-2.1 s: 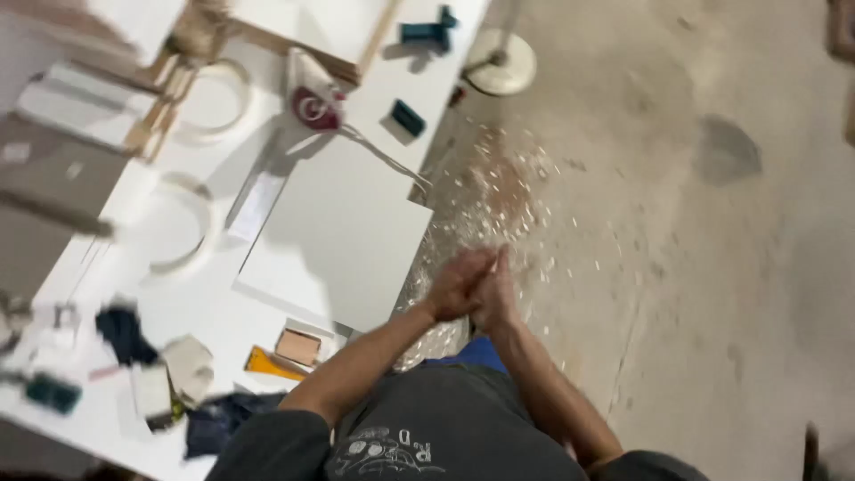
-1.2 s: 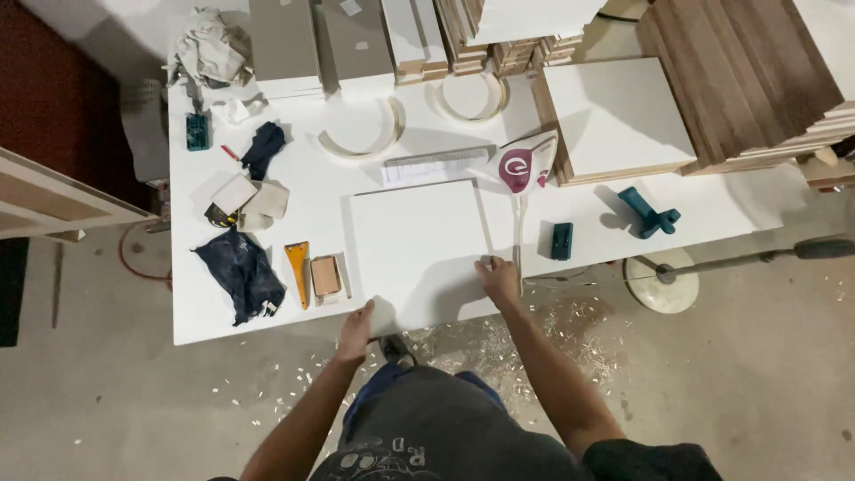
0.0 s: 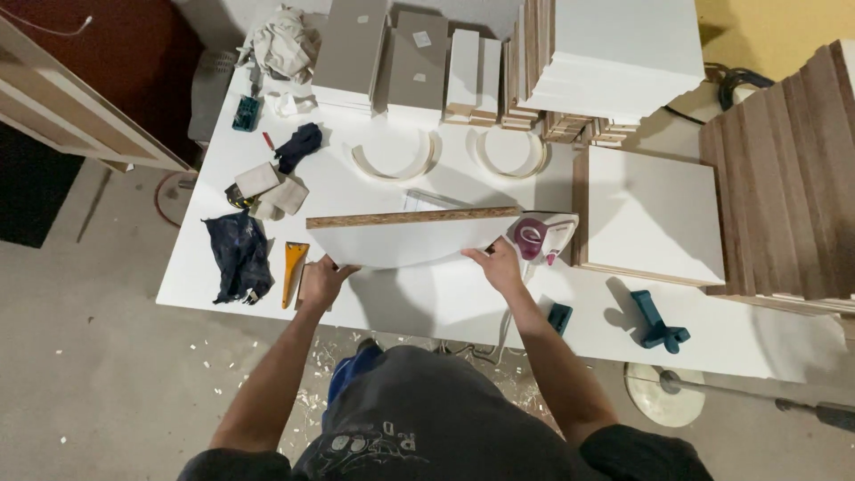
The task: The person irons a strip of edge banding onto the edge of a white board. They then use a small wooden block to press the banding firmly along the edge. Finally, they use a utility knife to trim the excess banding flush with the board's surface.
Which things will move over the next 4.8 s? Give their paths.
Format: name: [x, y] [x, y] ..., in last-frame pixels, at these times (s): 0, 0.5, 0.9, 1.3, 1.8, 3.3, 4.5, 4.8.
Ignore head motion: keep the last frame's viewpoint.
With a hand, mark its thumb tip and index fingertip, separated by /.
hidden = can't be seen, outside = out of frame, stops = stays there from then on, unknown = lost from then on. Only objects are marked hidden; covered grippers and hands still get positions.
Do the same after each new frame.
white edge banding strip: hidden hidden hidden hidden hidden [397, 143] [429, 291] [413, 235]
left hand: [360, 268]/[339, 269] [360, 273]/[342, 262] [361, 270]/[343, 257] [370, 317]/[352, 287] [235, 246]/[238, 239] [363, 159]/[352, 145] [371, 302]/[368, 308] [312, 252]/[315, 244]
right hand: [467, 251]/[479, 239] [465, 260]/[482, 246] [463, 256]/[485, 243] [356, 277]/[329, 317] [332, 322]/[339, 321] [429, 280]/[428, 280] [486, 274]/[488, 273] [514, 234]/[515, 227]

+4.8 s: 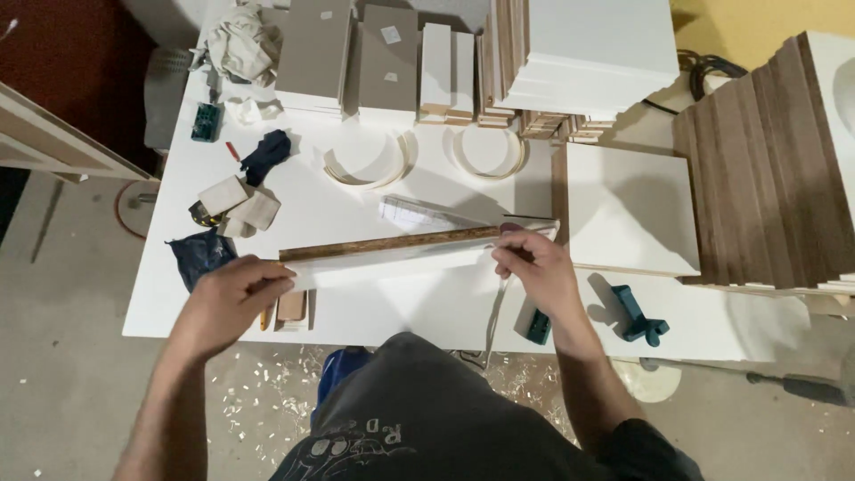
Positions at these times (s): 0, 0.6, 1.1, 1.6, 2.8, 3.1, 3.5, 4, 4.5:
white edge banding strip: [394, 261] [392, 245] [392, 245] [384, 254] [483, 236] [479, 235] [480, 235] [415, 243] [389, 244]
folded printed paper: [427, 215] [427, 215] [427, 215] [427, 215] [366, 235] [366, 254] [395, 250] [415, 243] [393, 244]
left hand: [288, 287]/[290, 276] [283, 257]/[281, 249] [281, 257]/[281, 252] [306, 208]/[308, 217] [267, 248]/[260, 225] [276, 275]/[272, 246] [365, 259]/[372, 252] [398, 251]/[406, 249] [332, 259]/[339, 256]
right hand: [498, 252]/[498, 244] [495, 229]/[494, 226] [497, 230]/[494, 227] [494, 233]/[493, 231] [493, 229]/[492, 226] [493, 231]/[492, 227] [496, 227]/[500, 222] [513, 227]/[513, 212] [485, 244]/[485, 237]

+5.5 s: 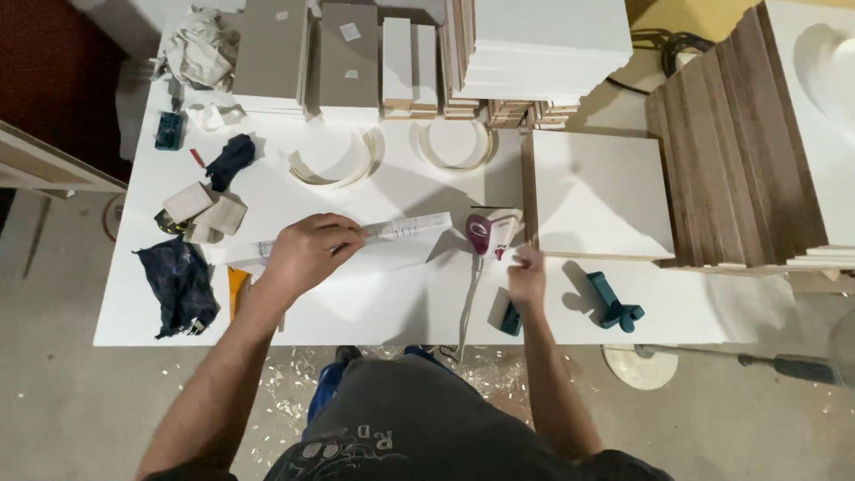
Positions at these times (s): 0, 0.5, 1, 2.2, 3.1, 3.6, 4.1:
white board: [374, 257] [374, 257] [374, 257] [312, 275] [348, 267] [336, 268] [303, 279]
folded printed paper: [374, 232] [367, 233] [375, 233] [283, 255] [344, 241] [327, 242] [290, 250]
purple and white iron: [490, 231] [502, 216] [466, 218] [322, 237] [451, 216] [416, 219] [327, 236]
left hand: [358, 239]/[358, 243] [357, 241]/[356, 241] [363, 239]/[362, 241] [228, 254]/[241, 230] [268, 240]/[249, 228] [269, 238]/[254, 226] [284, 271]/[269, 263]
right hand: [511, 271]/[524, 253] [509, 224]/[517, 235] [430, 196]/[472, 194] [279, 231]/[326, 207] [420, 200]/[464, 188] [384, 211]/[424, 192] [277, 229]/[327, 206]

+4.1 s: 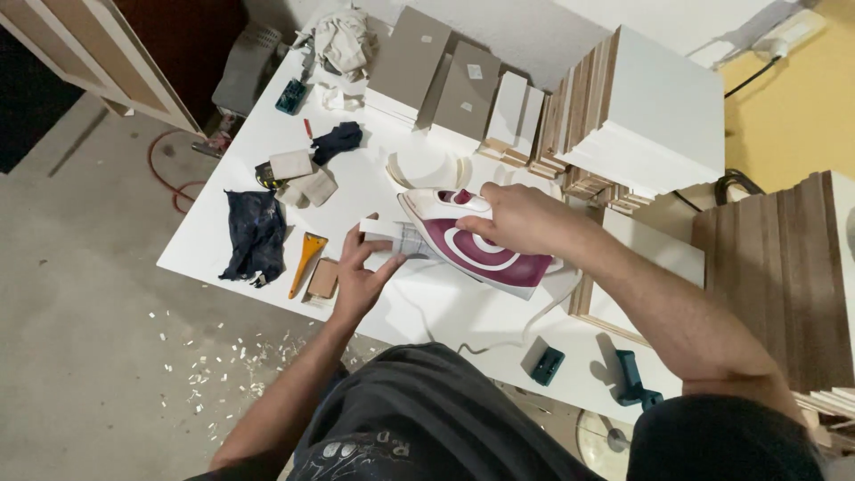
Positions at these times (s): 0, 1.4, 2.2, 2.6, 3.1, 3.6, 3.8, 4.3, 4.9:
folded printed paper: [415, 240] [414, 239] [394, 234] stops
purple and white iron: [477, 240] [485, 244] [389, 226] [441, 237] [379, 226] [455, 236] [450, 238] [378, 227] [446, 238]
left hand: [403, 257]/[393, 246] [406, 247]/[398, 245] [382, 246]/[364, 229] [380, 247]/[370, 232] [378, 245]/[370, 228] [377, 247]/[369, 234] stops
right hand: [462, 221]/[493, 216] [473, 228]/[502, 224] [368, 208]/[407, 201] [428, 220]/[463, 213] [358, 205]/[393, 198] [441, 220]/[477, 213] [437, 221]/[472, 218] [356, 209]/[392, 200] [433, 220]/[468, 214]

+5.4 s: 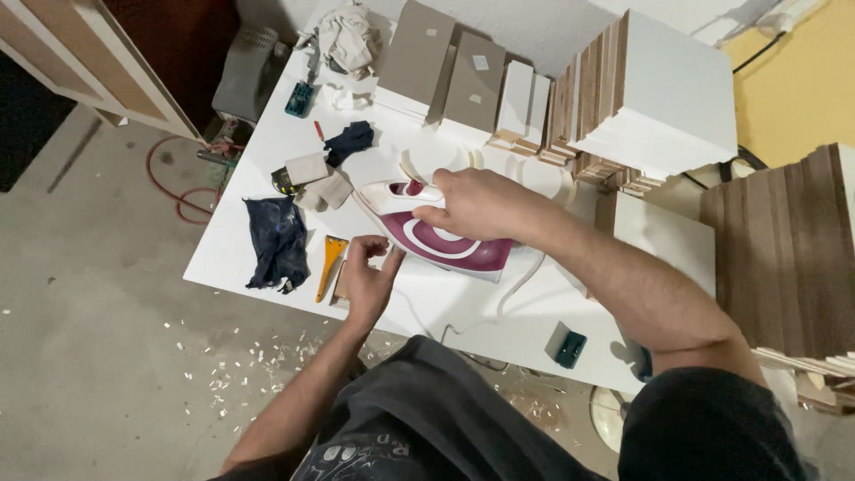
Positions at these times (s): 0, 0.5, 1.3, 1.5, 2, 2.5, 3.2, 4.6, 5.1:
white board: [441, 275] [441, 275] [441, 275] [441, 275] [441, 275] [441, 275] [441, 275] [456, 251] [450, 262]
folded printed paper: [417, 236] [416, 238] [474, 242] [476, 242] [495, 242] [402, 140] [405, 171] stops
purple and white iron: [434, 227] [528, 242] [677, 257] [675, 258] [694, 242] [597, 259] [570, 264] stops
small wooden block: [341, 281] [341, 281] [341, 281] [341, 281] [341, 281] [341, 281] [346, 282] [534, 241] [414, 232]
left hand: [402, 247]/[382, 244] [420, 248]/[420, 250] [447, 248]/[443, 250] [444, 249]/[439, 252] [449, 240]/[449, 255] [353, 152]/[348, 159] [365, 270]/[340, 256] [430, 249]/[414, 232] [429, 255]/[420, 244]
right hand: [419, 212]/[449, 202] [491, 222]/[518, 216] [617, 234]/[634, 232] [615, 231]/[632, 226] [657, 262]/[671, 265] [564, 275]/[575, 284] [530, 294]/[528, 299] [530, 262]/[537, 231] [407, 253]/[407, 220]

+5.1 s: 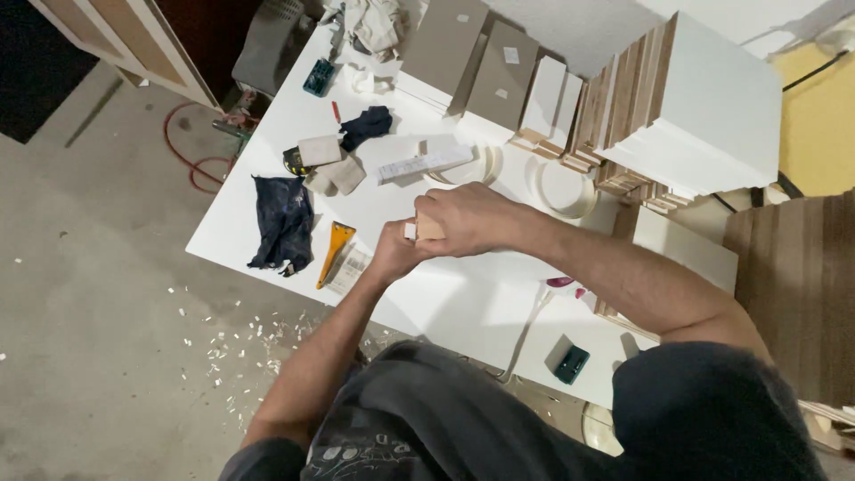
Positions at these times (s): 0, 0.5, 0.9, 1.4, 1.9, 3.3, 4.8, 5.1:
white board: [461, 259] [439, 246] [484, 253] [486, 258] [465, 250] [476, 259] [461, 272] [481, 257]
small wooden block: [429, 227] [470, 243] [577, 259] [647, 268] [547, 248] [569, 255] [448, 246] [601, 266]
left hand: [441, 252]/[433, 239] [448, 249]/[436, 232] [446, 250]/[433, 230] [432, 243]/[419, 223] [444, 249]/[430, 229] stops
right hand: [420, 249]/[423, 214] [462, 256]/[464, 221] [554, 276]/[562, 239] [610, 279]/[623, 245] [525, 266]/[526, 237] [541, 270]/[552, 246] [425, 257]/[429, 222] [573, 284]/[581, 250]

